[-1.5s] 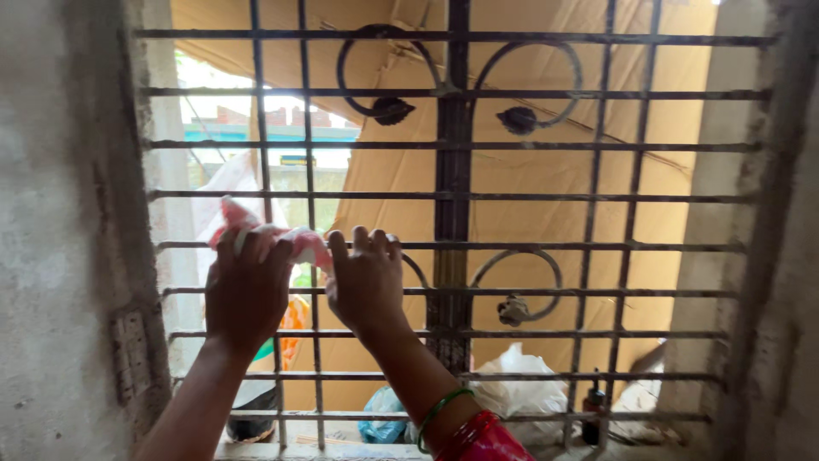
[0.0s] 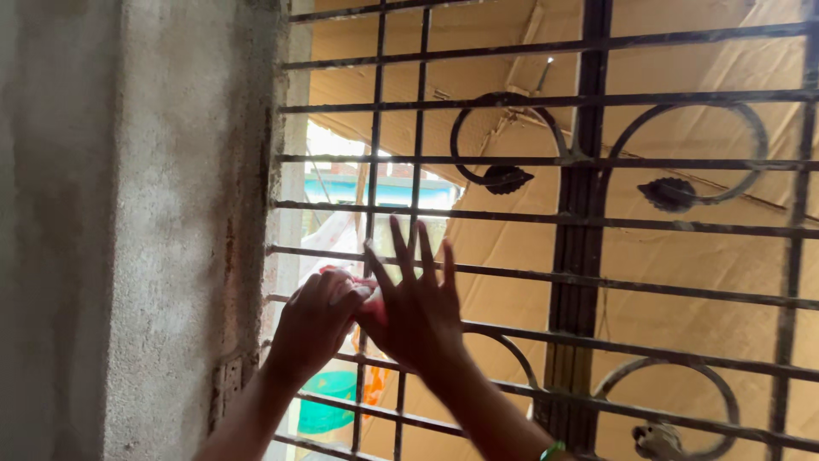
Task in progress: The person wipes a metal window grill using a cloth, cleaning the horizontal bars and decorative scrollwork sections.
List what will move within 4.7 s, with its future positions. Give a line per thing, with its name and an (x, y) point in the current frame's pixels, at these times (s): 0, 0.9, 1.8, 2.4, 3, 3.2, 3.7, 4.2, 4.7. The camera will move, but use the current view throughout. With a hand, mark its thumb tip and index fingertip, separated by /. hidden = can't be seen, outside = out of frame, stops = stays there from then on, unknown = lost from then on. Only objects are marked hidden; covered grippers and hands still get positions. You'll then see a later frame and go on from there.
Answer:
pink and white cloth: (363, 295) (354, 268) (328, 280) (340, 278) (323, 283) (330, 282) (332, 189) (325, 217) (348, 207)
left hand: (362, 307)/(365, 292) (364, 282)/(351, 270) (328, 311)/(338, 287) (353, 293)/(355, 275) (313, 304)/(313, 275) (336, 308)/(338, 280) (346, 212)/(339, 169) (328, 236)/(335, 235) (338, 217)/(329, 210)
right hand: (349, 313)/(369, 247) (370, 267)/(393, 251) (373, 268)/(399, 248) (376, 265)/(398, 248) (376, 265)/(399, 253) (376, 264)/(399, 251) (381, 265)/(404, 250) (381, 270)/(401, 245) (380, 267)/(401, 244)

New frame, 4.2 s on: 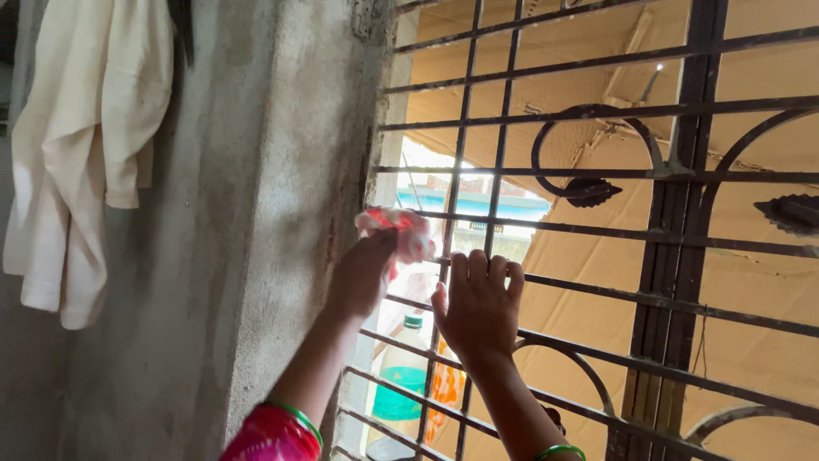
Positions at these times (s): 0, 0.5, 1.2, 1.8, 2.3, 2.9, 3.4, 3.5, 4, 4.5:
pink and white cloth: (401, 232) (421, 224) (399, 188) (385, 179) (419, 183) (411, 155) (420, 169) (418, 185) (389, 251) (369, 365)
left hand: (401, 249)/(409, 249) (411, 233)/(404, 226) (396, 209)/(400, 198) (395, 178)/(385, 166) (409, 176)/(405, 163) (401, 163)/(395, 163) (425, 197)/(425, 185) (425, 211)/(427, 201) (413, 290)/(415, 275) (383, 414)/(389, 395)
right hand: (443, 285)/(463, 263) (443, 282)/(463, 261) (436, 280)/(462, 259) (435, 214)/(456, 169) (444, 210)/(457, 169) (438, 202)/(454, 164) (437, 207)/(460, 174) (436, 207)/(456, 171) (441, 283)/(431, 255) (402, 433)/(403, 355)

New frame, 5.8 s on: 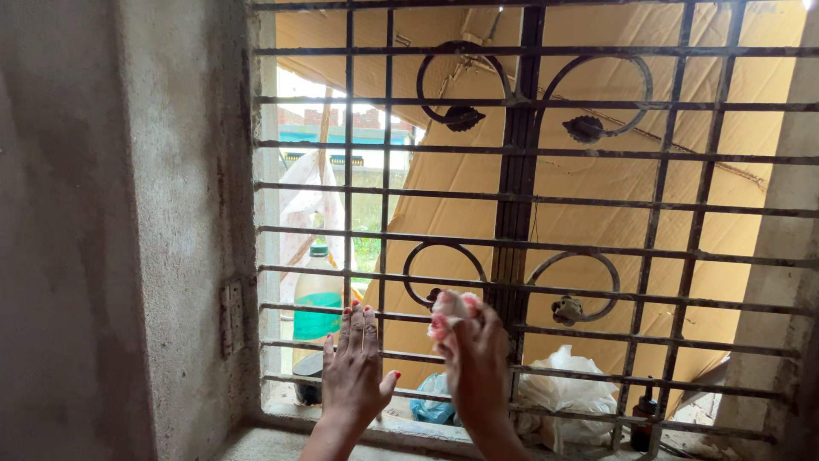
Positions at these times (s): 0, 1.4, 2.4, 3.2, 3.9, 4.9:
pink and white cloth: (452, 318) (397, 326) (444, 332) (446, 335) (473, 341) (461, 340)
left hand: (395, 375)/(365, 306) (388, 361)/(373, 304) (393, 367)/(368, 302) (384, 359)/(371, 303) (398, 368)/(370, 304) (434, 373)/(419, 315)
right hand: (439, 341)/(441, 311) (403, 358)/(389, 321) (424, 365)/(424, 331) (444, 370)/(440, 326) (483, 354)/(489, 324) (456, 374)/(451, 337)

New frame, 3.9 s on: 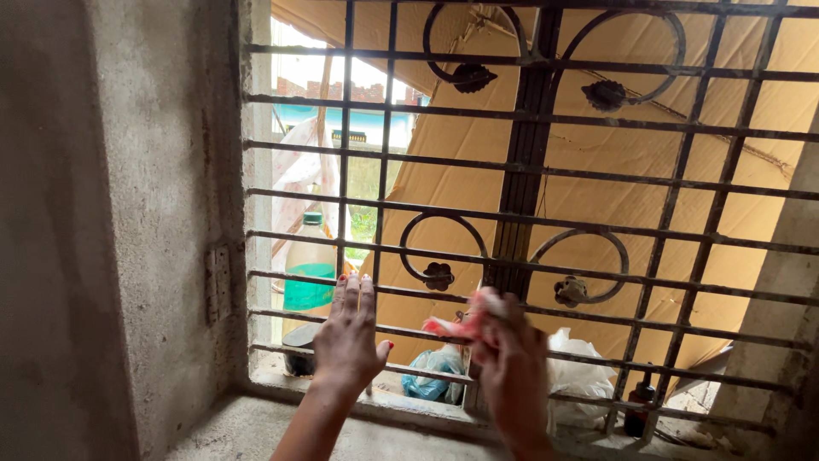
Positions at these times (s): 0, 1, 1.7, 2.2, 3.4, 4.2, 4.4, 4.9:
pink and white cloth: (471, 320) (459, 319) (526, 311) (542, 319) (531, 332) (518, 339) (475, 340) (505, 369)
left hand: (389, 345)/(362, 277) (428, 351)/(415, 291) (422, 359)/(407, 287) (429, 362)/(413, 289) (433, 364)/(421, 291) (439, 386)/(434, 309) (450, 410)/(444, 336) (461, 416)/(452, 333)
right hand: (481, 334)/(489, 303) (451, 353)/(448, 316) (514, 339)/(503, 313) (516, 353)/(520, 318) (526, 349)/(521, 320) (497, 345)/(501, 322) (461, 377)/(461, 350) (497, 394)/(502, 365)

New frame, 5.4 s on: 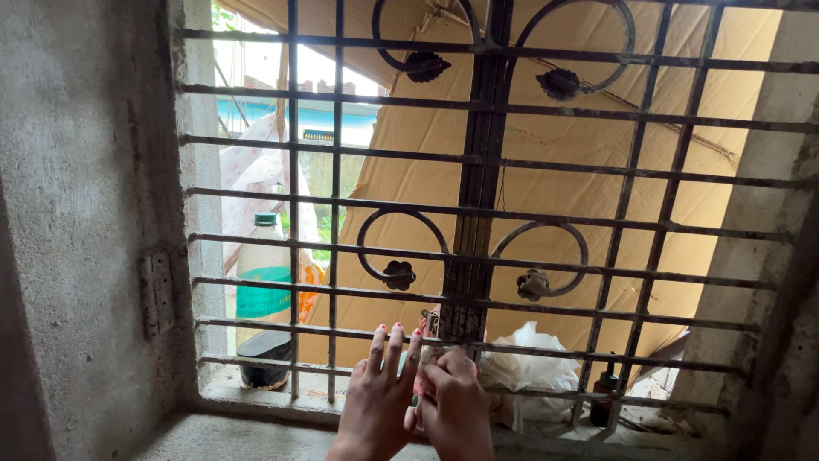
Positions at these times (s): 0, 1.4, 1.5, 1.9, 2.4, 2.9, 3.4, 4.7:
pink and white cloth: (433, 365) (458, 383) (437, 387) (457, 380) (470, 375) (480, 370) (454, 369) (458, 332)
left hand: (416, 412)/(417, 331) (383, 384)/(416, 332) (386, 387)/(417, 333) (387, 379)/(416, 331) (386, 377)/(417, 331) (390, 369)/(416, 332) (402, 368)/(419, 334) (398, 385)/(406, 325)
right hand: (426, 396)/(419, 371) (456, 404)/(455, 380) (428, 412)/(428, 386) (440, 396)/(442, 379) (452, 389)/(456, 375) (463, 381)/(467, 368) (433, 379)/(435, 363) (435, 355)/(436, 323)

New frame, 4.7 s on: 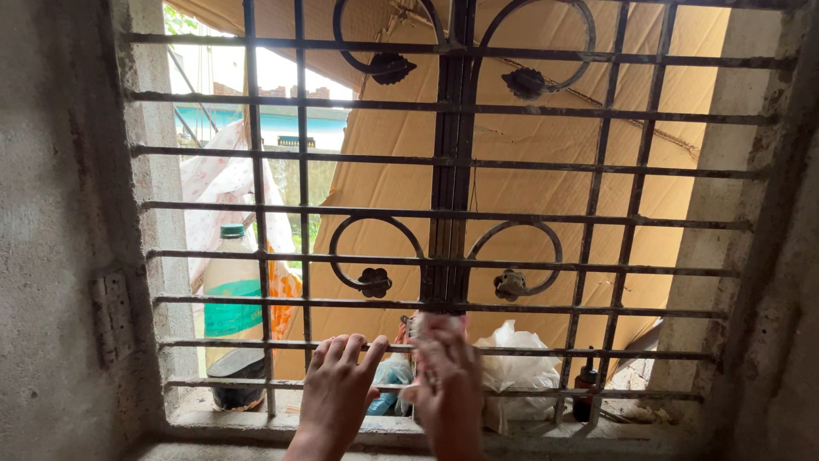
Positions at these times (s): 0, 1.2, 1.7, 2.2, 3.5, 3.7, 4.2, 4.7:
pink and white cloth: (435, 336) (408, 328) (408, 328) (415, 328) (437, 341) (416, 340) (437, 318) (436, 323)
left hand: (377, 395)/(383, 333) (375, 394)/(381, 334) (375, 390)/(380, 333) (375, 389)/(380, 334) (377, 392)/(383, 318) (395, 369)/(389, 291) (406, 322)/(420, 256) (404, 324)/(417, 253)
right hand: (413, 361)/(413, 329) (403, 360)/(392, 340) (407, 363)/(389, 343) (410, 358)/(398, 342) (435, 353)/(440, 321) (407, 349)/(427, 311) (424, 337)/(429, 308) (419, 352)/(420, 326)

